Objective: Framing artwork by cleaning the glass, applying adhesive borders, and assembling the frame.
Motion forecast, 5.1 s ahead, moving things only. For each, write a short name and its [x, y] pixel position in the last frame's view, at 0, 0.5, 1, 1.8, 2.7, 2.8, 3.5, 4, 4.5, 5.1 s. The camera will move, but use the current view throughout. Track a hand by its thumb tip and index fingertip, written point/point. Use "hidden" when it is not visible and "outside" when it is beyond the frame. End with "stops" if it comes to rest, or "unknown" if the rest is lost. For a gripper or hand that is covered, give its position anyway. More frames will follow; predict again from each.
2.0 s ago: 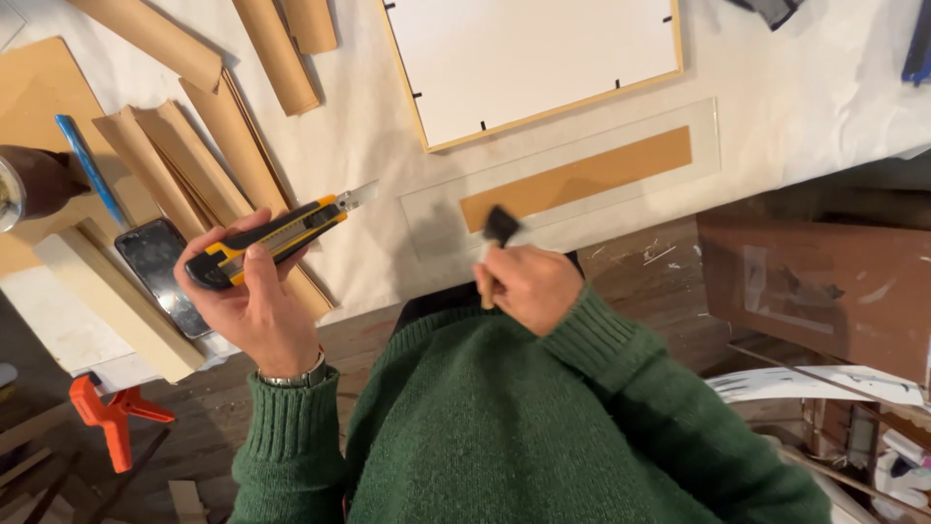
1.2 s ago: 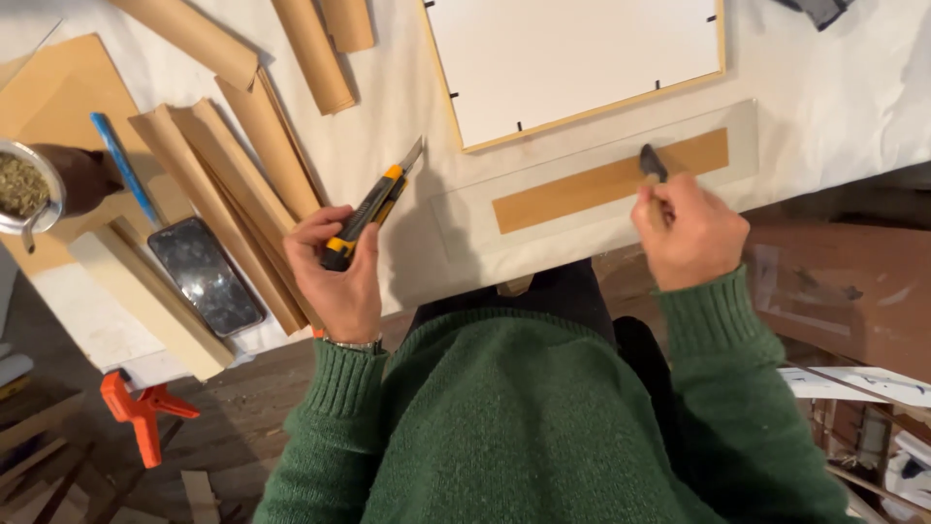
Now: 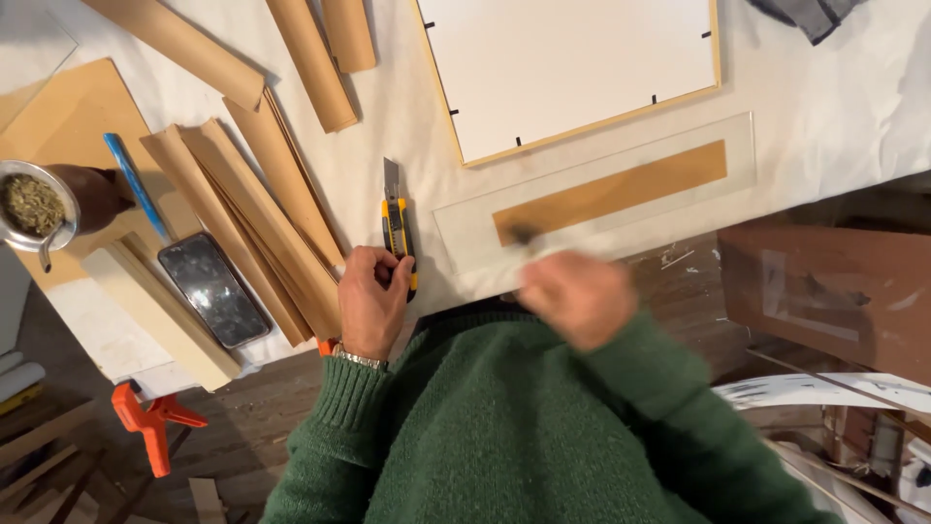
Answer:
yellow and black utility knife: [397, 230] [373, 247] stops
foam brush with wooden handle: [527, 258] [722, 192] [598, 190] outside outside outside outside hidden hidden hidden
brown paper tape strip: [611, 194] [611, 194] [611, 194] [611, 194] [611, 194] [611, 194] [588, 219] [584, 243] [552, 134] [557, 121]
left hand: [410, 259]/[390, 264] [411, 265]/[394, 273] [430, 259]/[413, 265] [537, 274]/[562, 276] [527, 311]/[549, 312] [509, 316]/[529, 316] [457, 316]/[476, 316] [506, 297]/[479, 272] [435, 200]/[428, 197] [442, 154]/[430, 156]
right hand: [524, 281]/[541, 282] [717, 198]/[728, 203] [614, 193]/[618, 198] outside [742, 205]/[712, 201] [736, 202]/[707, 196] [714, 192]/[701, 170] [648, 203]/[653, 192] [671, 70]/[675, 69] [662, 88]/[670, 88]

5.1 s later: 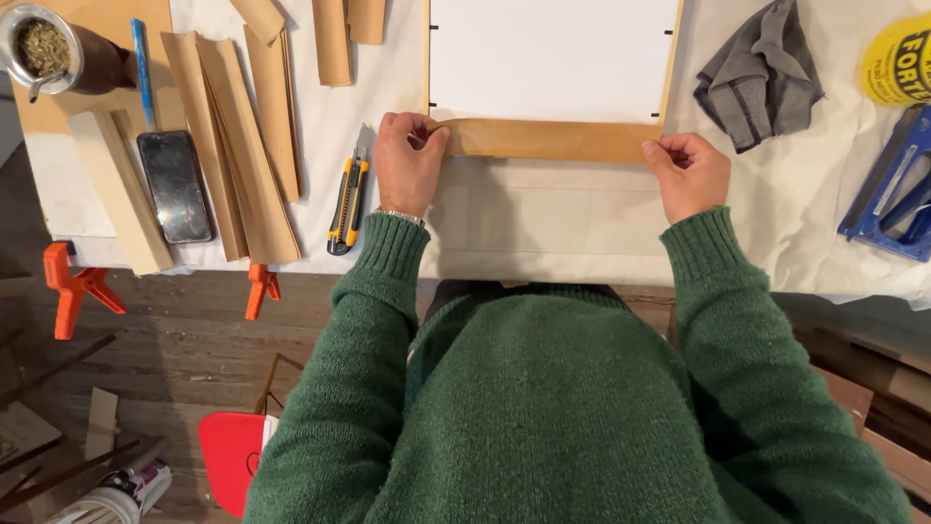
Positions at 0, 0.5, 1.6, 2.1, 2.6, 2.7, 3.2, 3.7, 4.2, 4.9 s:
left hand: [443, 130]/[432, 128] [498, 191]/[470, 137] [503, 206]/[471, 143] [490, 207]/[456, 142] [489, 206]/[458, 144] [489, 206]/[458, 144] [557, 219]/[527, 152] [595, 214]/[574, 144] [630, 227]/[624, 154] [657, 237]/[658, 166]
right hand: [648, 147]/[656, 151] [649, 150]/[657, 153] [655, 143]/[660, 153] [660, 145]/[665, 153] [662, 145]/[668, 153] [662, 145]/[668, 153] [664, 144]/[669, 153] [666, 142]/[669, 150] [695, 141]/[700, 145] [669, 156]/[698, 147]

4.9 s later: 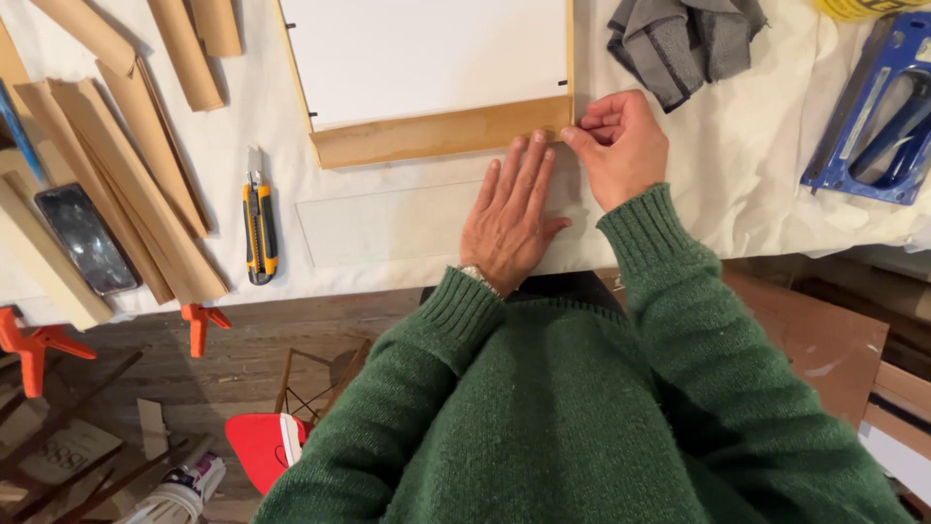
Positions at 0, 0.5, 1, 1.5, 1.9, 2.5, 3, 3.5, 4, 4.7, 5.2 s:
grey cloth: [685, 41] [685, 41] [685, 41] [729, 32] [778, 188] [635, 214] [567, 116] [512, 114] [527, 113] [436, 117] [462, 87]
left hand: [567, 222]/[547, 149] [387, 221]/[321, 178] [467, 245]/[410, 202] [618, 207]/[584, 148] [813, 213]/[794, 117] [614, 265]/[599, 270] [299, 77]/[306, 113] [301, 70]/[306, 106] [300, 68]/[303, 103] [313, 57]/[312, 95] [305, 61]/[310, 93]
right hand: [568, 130]/[597, 114] [571, 138]/[596, 122] [708, 36]/[736, 3] [760, 16]/outside [798, 167]/[789, 139] [646, 183]/[640, 171] [547, 157]/[548, 124] [499, 150]/[492, 127] [508, 150]/[504, 121] [445, 157]/[444, 116] [380, 164]/[380, 124]

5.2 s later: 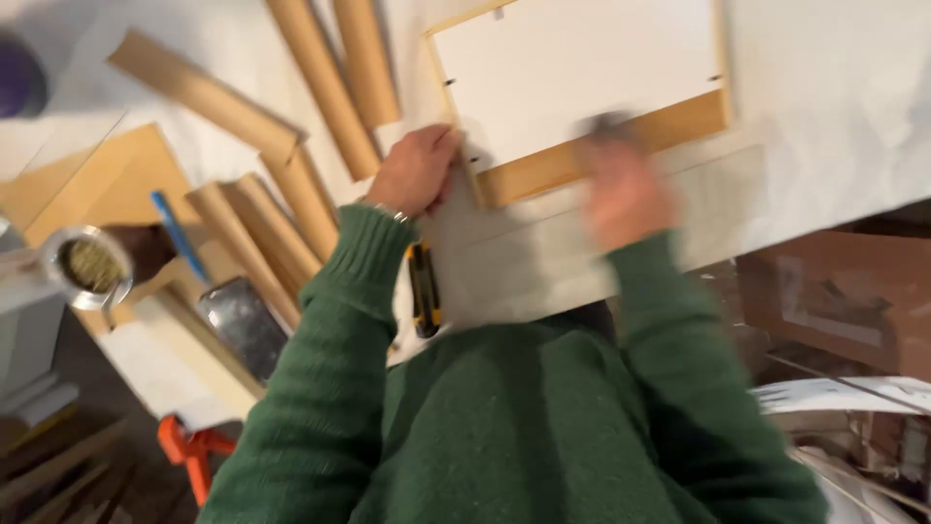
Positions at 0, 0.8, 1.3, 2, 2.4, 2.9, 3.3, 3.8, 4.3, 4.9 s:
brown paper tape strip: [589, 153] [589, 153] [589, 153] [589, 153] [589, 153] [634, 91] outside outside [552, 10] [537, 42]
wooden picture frame: [582, 84] [582, 84] [582, 84] [582, 84] [576, 70] [586, 26] outside outside [571, 82] [562, 113]
grey cloth: [608, 131] [669, 140] [624, 155] [795, 122] [899, 86] stops
left hand: [452, 140]/[452, 168] [449, 139]/[446, 175] [451, 137]/[448, 171] [446, 136]/[450, 169] [453, 48]/[451, 95] [554, 11]/[505, 56] outside/[524, 2] outside/[481, 46] [445, 205]/[474, 221] [455, 239]/[482, 251]
right hand: [528, 220]/[524, 182] [625, 182]/[628, 150] [599, 200]/[592, 175] [789, 141]/[825, 89] [818, 136]/[823, 154] [710, 45]/[668, 101] [844, 23]/[785, 94] outside/[740, 35] [752, 54]/[716, 118] [751, 79]/[719, 140]

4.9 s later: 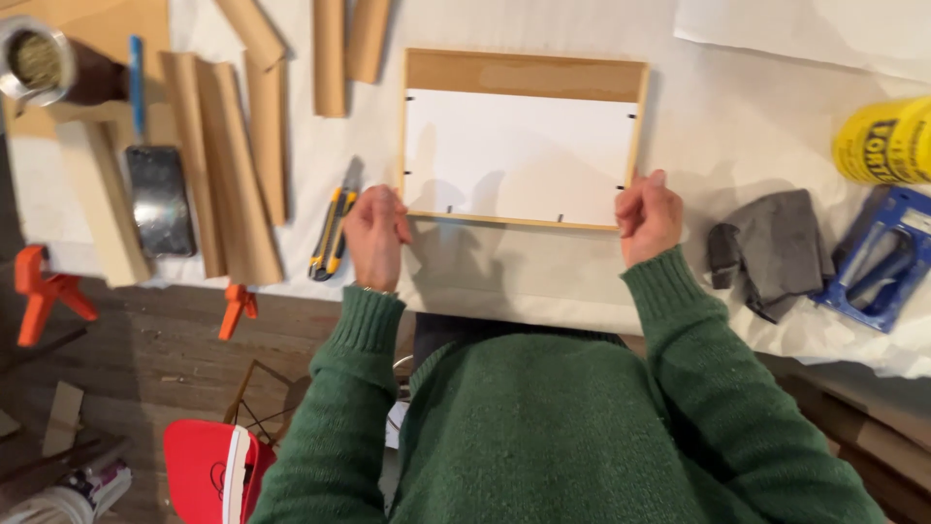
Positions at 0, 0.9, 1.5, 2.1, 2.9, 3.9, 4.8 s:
brown paper tape strip: hidden [247, 185] [247, 185] [229, 178] [471, 290] [509, 264] [524, 280]
left hand: [381, 188]/[402, 214] [363, 323]/[356, 317] [301, 389]/[295, 380] [252, 305]/[258, 293] [379, 270]/[377, 270] [431, 262]/[397, 207] [437, 291]/[417, 269]
right hand: [668, 176]/[632, 218] [356, 444]/[387, 433] [280, 307]/[266, 295] [317, 301]/[319, 291] [556, 308]/[549, 286] [601, 295]/[646, 229] [620, 311]/[631, 306]

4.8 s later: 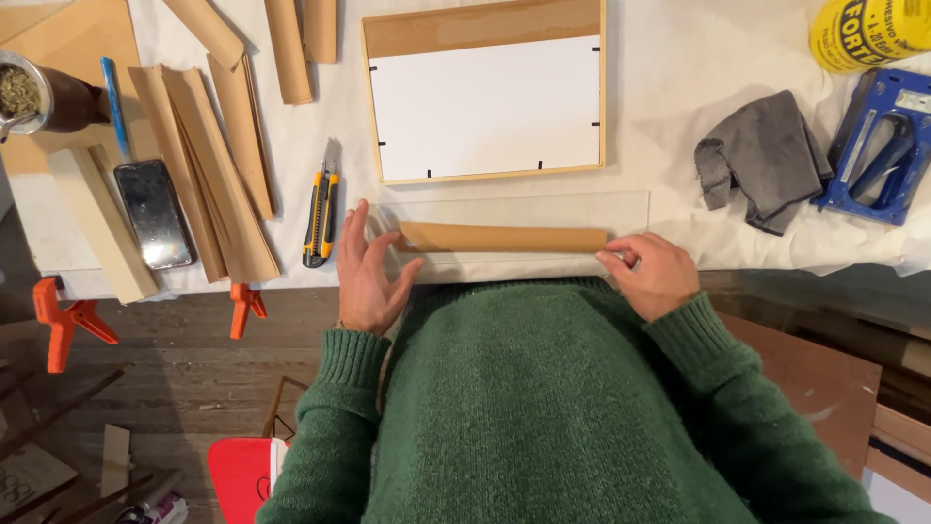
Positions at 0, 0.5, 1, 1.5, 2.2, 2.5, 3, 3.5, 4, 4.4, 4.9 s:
yellow and black utility knife: [321, 208] [321, 208] [332, 201] [325, 189] [363, 233] [365, 224] [363, 222] [366, 219] stops
foam brush with wooden handle: hidden hidden outside [782, 135] [563, 231] [468, 233] [613, 221] [475, 227] [475, 226] [496, 229] [497, 239]
left hand: [416, 259]/[393, 240] [418, 262]/[397, 242] [339, 226]/[334, 238] [338, 208]/[307, 180] [348, 244]/[391, 225] [350, 238]/[387, 221] [344, 237]/[382, 219] stops
right hand: [603, 255]/[615, 249] [608, 244]/[616, 233] outside outside [600, 228]/[600, 225] [482, 233]/[487, 227] [610, 217]/[618, 220] [484, 219]/[496, 231] [491, 218]/[498, 236] [514, 224]/[519, 240] [534, 235]/[541, 251]

